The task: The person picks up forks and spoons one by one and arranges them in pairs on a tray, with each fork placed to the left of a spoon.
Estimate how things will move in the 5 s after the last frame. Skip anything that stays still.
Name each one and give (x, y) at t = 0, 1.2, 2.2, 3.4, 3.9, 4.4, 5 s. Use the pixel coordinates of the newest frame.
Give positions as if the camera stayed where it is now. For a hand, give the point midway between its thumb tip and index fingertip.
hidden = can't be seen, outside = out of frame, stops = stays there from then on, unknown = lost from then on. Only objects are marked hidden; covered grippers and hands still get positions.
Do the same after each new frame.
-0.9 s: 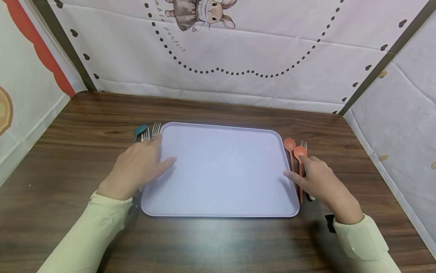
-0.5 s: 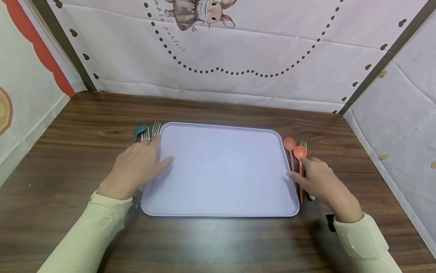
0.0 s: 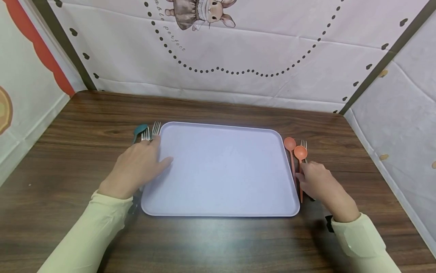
orange plastic spoon: (300, 168) (299, 168) (293, 166) (283, 166) (276, 166) stops
left hand: (157, 147) (145, 157) stops
right hand: (290, 176) (292, 178) (286, 174) (276, 174) (270, 172) stops

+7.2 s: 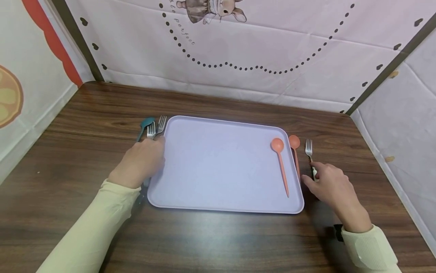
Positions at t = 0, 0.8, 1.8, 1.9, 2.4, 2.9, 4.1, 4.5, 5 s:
green-handled fork: (313, 167) (313, 167) (310, 166) (309, 166) (306, 166) (302, 166) (290, 166) (284, 166) (277, 168)
right hand: (297, 171) (305, 182) (304, 176) (303, 176) (301, 174) (298, 174) (285, 175) (281, 176) (274, 176)

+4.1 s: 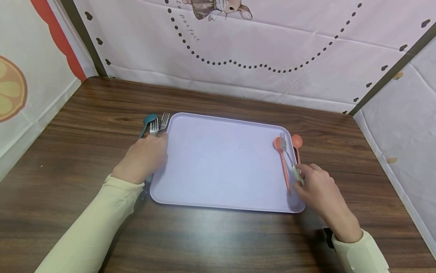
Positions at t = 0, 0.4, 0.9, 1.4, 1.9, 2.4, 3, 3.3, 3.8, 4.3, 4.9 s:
green-handled fork: (294, 165) (288, 166) (281, 167) (277, 168) (274, 168) stops
right hand: (288, 175) (283, 175) (277, 175) (273, 177) (268, 178) (263, 182) (261, 179) (267, 176) (276, 176) (285, 174) (291, 169)

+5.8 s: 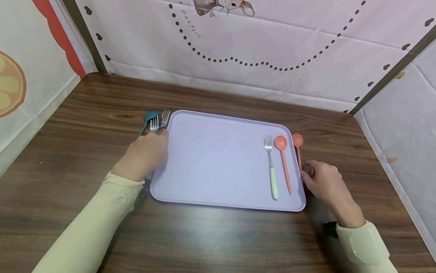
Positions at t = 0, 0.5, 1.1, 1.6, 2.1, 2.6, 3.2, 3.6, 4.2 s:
coral pink plastic spoon: (300, 160) (301, 160) (303, 160) (305, 161) (305, 161) (301, 158) (295, 158) (291, 159) (284, 160)
right hand: (294, 167) (295, 170) (297, 171) (298, 173) (298, 173) (295, 172) (290, 172) (286, 173) (277, 174)

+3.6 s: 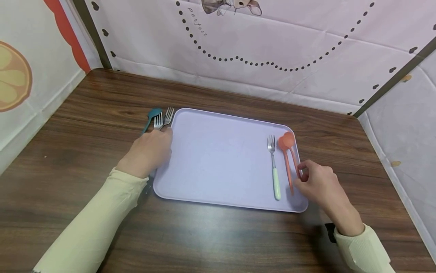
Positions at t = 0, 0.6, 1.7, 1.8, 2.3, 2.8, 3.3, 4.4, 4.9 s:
coral pink plastic spoon: (295, 160) (288, 161) (279, 160) (279, 160) (274, 160) (269, 159) (262, 160) (255, 163) (253, 163)
right hand: (289, 174) (281, 174) (273, 172) (272, 173) (268, 172) (263, 174) (258, 173) (251, 178) (249, 177)

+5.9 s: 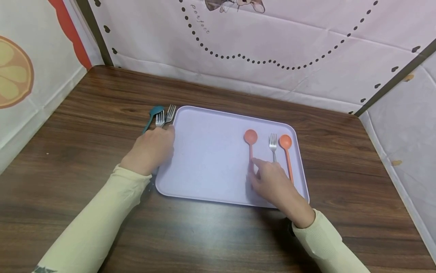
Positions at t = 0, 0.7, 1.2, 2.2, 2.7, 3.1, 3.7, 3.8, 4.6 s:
left hand: (160, 140) (160, 141) (160, 141) (162, 139) (161, 140) (163, 139) (159, 131) (158, 133) (147, 138)
right hand: (240, 169) (243, 173) (250, 164) (269, 159) (279, 156) (282, 155) (284, 155) stops

